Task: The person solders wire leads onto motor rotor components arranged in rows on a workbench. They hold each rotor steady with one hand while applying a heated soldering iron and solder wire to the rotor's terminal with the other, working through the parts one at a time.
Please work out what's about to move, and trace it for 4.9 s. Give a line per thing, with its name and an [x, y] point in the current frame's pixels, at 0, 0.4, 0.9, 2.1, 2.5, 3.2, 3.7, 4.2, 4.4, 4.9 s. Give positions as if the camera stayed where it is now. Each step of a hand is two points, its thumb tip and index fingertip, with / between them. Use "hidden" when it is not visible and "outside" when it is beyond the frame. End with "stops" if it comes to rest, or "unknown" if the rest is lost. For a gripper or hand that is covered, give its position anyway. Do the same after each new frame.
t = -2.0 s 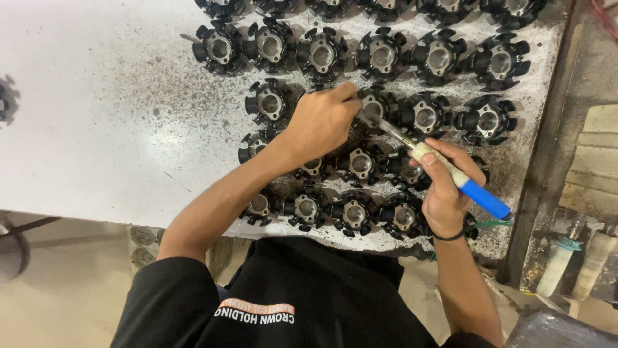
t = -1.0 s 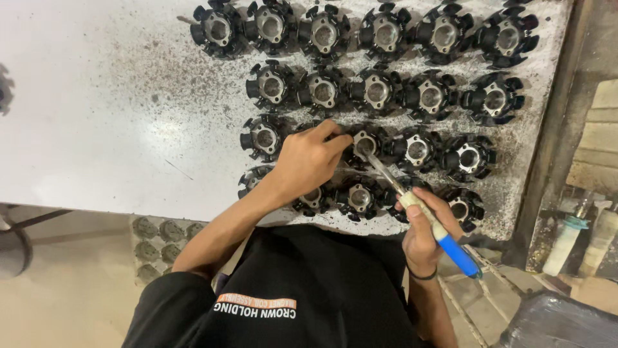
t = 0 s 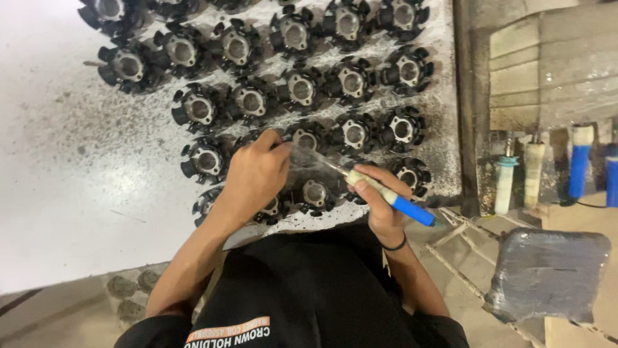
soldering iron with blue and cream handle: [370, 186] [368, 190] [375, 188] [380, 237] [380, 238] [382, 237] [380, 241] [421, 225] [413, 239] [415, 238]
left hand: [284, 158]/[290, 149] [287, 153]/[288, 153] [285, 156]/[289, 149] [296, 210]/[299, 199] [291, 215]/[300, 199] [292, 214]/[298, 201] [292, 210]/[298, 199] [312, 204]/[328, 190] [336, 198]/[350, 182] [335, 204]/[344, 192]
right hand: [362, 184]/[357, 168] [362, 188]/[359, 172] [365, 186]/[362, 169] [369, 233]/[367, 218] [365, 233]/[364, 219] [369, 234]/[367, 218] [366, 236]/[364, 220] [420, 224]/[420, 209] [407, 231]/[407, 221] [402, 231]/[401, 219]

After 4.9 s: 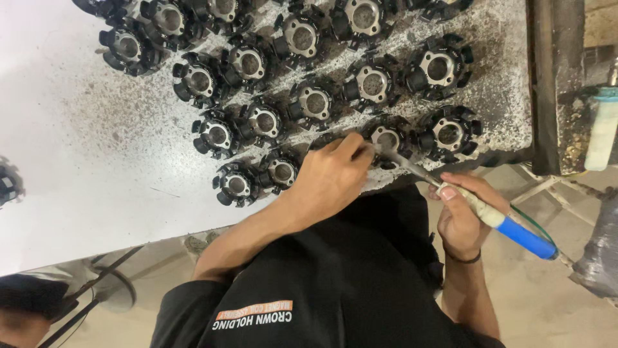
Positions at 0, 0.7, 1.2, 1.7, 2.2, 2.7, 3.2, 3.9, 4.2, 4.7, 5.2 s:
soldering iron with blue and cream handle: [465, 200] [466, 205] [465, 207] [468, 147] [461, 141] [470, 127] [470, 134] [469, 134] [528, 99] [461, 51] [465, 47]
left hand: [360, 166]/[368, 151] [361, 166]/[369, 149] [359, 163]/[371, 147] [342, 113]/[357, 82] [344, 101]/[351, 93] [348, 105]/[357, 95] [349, 108]/[356, 92] [350, 100]/[358, 86] [331, 111]/[347, 91] [338, 35]/[343, 12] [341, 29]/[345, 20]
right hand: [448, 193]/[446, 178] [448, 198]/[451, 185] [450, 199]/[450, 183] [453, 135]/[457, 127] [444, 127]/[446, 118] [455, 116]/[449, 108] [457, 123]/[458, 111] [452, 122]/[449, 114] [497, 80]/[492, 70] [440, 37]/[437, 27] [443, 33]/[440, 24]

